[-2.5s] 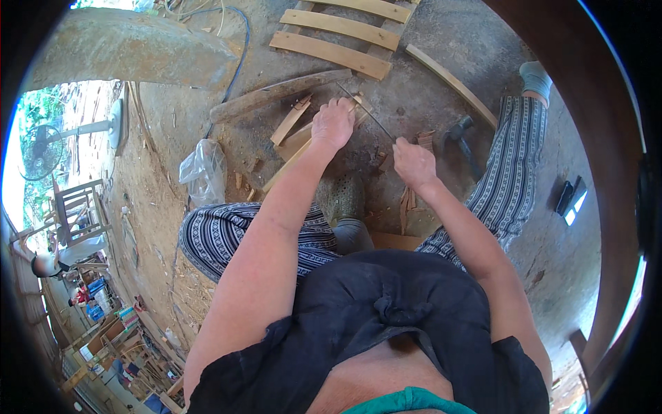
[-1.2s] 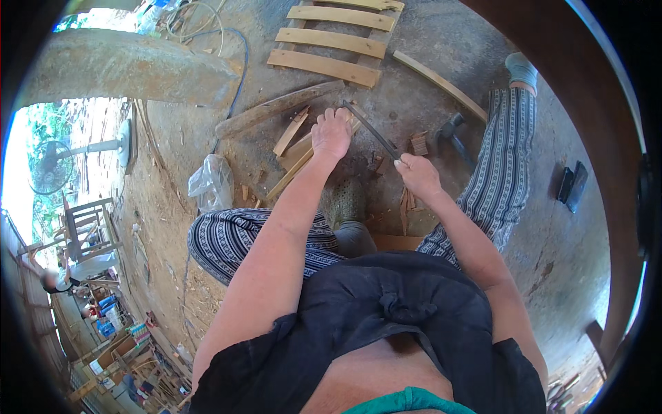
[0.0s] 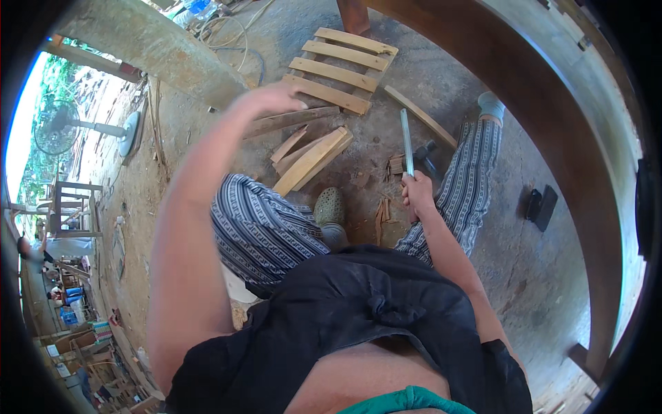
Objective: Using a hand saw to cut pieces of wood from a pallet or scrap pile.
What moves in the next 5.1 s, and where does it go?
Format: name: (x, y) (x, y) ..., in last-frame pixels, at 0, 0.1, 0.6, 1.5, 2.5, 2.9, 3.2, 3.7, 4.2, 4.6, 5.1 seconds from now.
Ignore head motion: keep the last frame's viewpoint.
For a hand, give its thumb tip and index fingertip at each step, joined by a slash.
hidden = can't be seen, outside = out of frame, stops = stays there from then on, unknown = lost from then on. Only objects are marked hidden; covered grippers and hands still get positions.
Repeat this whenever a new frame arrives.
thin metal hand saw blade: (408, 150) (410, 151) (410, 149) (422, 147) (397, 104) (377, 109) (362, 127) (356, 140) (354, 142) (360, 147) (358, 145)
light wooden slat: (311, 160) (311, 160) (311, 160) (311, 160) (311, 160) (311, 160) (331, 138) (304, 162) stops
left hand: (304, 111)/(308, 90) (273, 107)/(276, 89) (279, 142)/(297, 115) (297, 118)/(306, 102) (283, 134)/(293, 124) (307, 131)/(309, 125) (338, 146)/(330, 134) (343, 149)/(336, 139) stops
right hand: (405, 173)/(403, 181) (405, 175)/(405, 181) (408, 177)/(408, 185) (426, 180)/(425, 184) (407, 132)/(406, 139) (393, 138)/(396, 145) (380, 151)/(388, 152) (375, 162)/(381, 163) (375, 164)/(379, 164) (379, 171)/(384, 172) (378, 167)/(381, 167)

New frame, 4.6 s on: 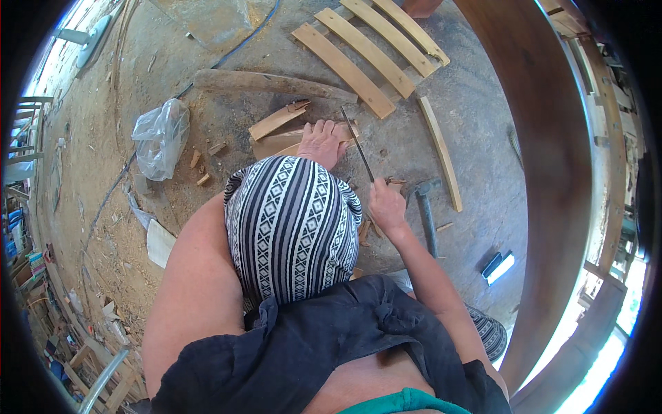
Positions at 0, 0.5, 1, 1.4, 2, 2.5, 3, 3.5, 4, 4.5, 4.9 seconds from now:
thin metal hand saw blade: (361, 151) (361, 148) (364, 156) (361, 147) (362, 151) (357, 141) (352, 129) (352, 131) (355, 136) (361, 151) (358, 142)
right hand: (373, 188)/(377, 190) (374, 184)/(377, 184) (376, 189)/(379, 190) (373, 184)/(377, 186) (373, 185)/(377, 186) (370, 178)/(373, 180) (367, 170)/(370, 171) (367, 170)/(371, 171) (369, 177)/(372, 178) (370, 186)/(374, 187) (370, 180)/(373, 182)

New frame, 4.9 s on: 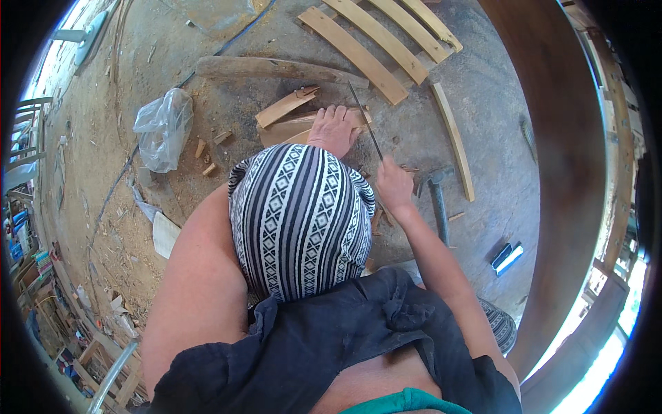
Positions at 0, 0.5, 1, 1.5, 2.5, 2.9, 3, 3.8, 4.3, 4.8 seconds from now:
thin metal hand saw blade: (369, 128) (374, 138) (379, 149) (379, 149) (376, 140) (418, 82) (431, 102) (520, 149) (537, 141) (531, 153)
light wooden slat: (301, 138) (302, 138) (302, 139) (302, 138) (303, 137) (304, 136) (308, 133) (276, 76) (352, 91) (364, 94)
left hand: (354, 131)/(347, 119) (356, 130)/(349, 118) (356, 131)/(349, 119) (355, 131)/(350, 120) (356, 132)/(349, 120) (356, 132)/(351, 120) (355, 131)/(354, 118) (358, 33)/(358, 12) (468, 73)/(464, 45) (449, 78)/(443, 53)
right hand: (381, 167)/(385, 170) (384, 175)/(388, 177) (387, 181)/(390, 183) (387, 180)/(390, 182) (385, 176)/(388, 176) (412, 130)/(414, 141) (427, 145)/(428, 154) (527, 209)/(530, 212) (538, 203)/(535, 201) (533, 208)/(532, 210)

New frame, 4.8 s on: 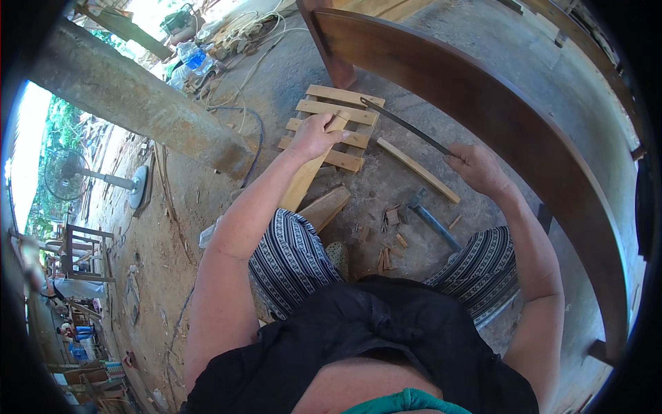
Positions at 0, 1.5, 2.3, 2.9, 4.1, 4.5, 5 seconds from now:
thin metal hand saw blade: (414, 130) (432, 132) (433, 132) (435, 134) (438, 140) (445, 153) (422, 160)
light wooden slat: (307, 174) (310, 104) (307, 101) (308, 102) (286, 103) (304, 160) (277, 240)
left hand: (343, 136)/(336, 124) (315, 100)/(309, 102) (307, 102)/(302, 96) (306, 103)/(309, 103) (284, 102)/(284, 103) (306, 159)/(306, 156) (335, 197)/(334, 190)
right hand: (450, 160)/(458, 162) (463, 163)/(473, 167) (464, 161)/(474, 168) (466, 162)/(474, 168) (466, 163)/(475, 172) (470, 177)/(478, 179) (446, 185)/(454, 194)

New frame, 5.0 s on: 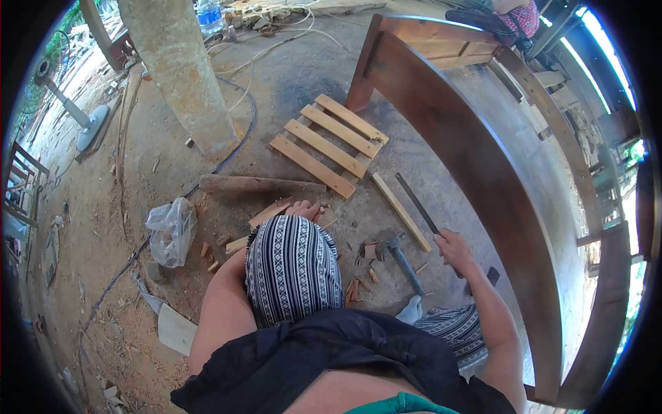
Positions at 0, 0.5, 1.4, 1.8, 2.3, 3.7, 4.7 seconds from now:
thin metal hand saw blade: (421, 209) (362, 211) (330, 222) (329, 223) (337, 233) (335, 229) (330, 218)
light wooden slat: (240, 244) (242, 254) (285, 236) stops
right hand: (437, 237)/(440, 246) (373, 239)/(378, 247) (343, 247)/(348, 249) (341, 249)/(345, 249) (348, 262)/(353, 263) (347, 256)/(348, 257) (343, 248)/(348, 250)

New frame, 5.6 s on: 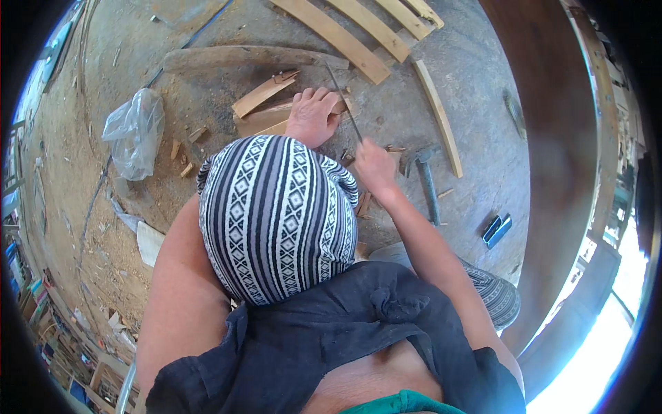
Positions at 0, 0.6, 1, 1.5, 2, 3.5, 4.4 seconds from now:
thin metal hand saw blade: (348, 111) (351, 111) (349, 101) (351, 107) (354, 114) (361, 131) (363, 137)
right hand: (358, 151)/(364, 155) (362, 151)/(367, 157) (359, 144)/(364, 148) (360, 148)/(365, 150) (363, 155)/(368, 159) (367, 165)/(372, 170) (365, 166)/(371, 169)

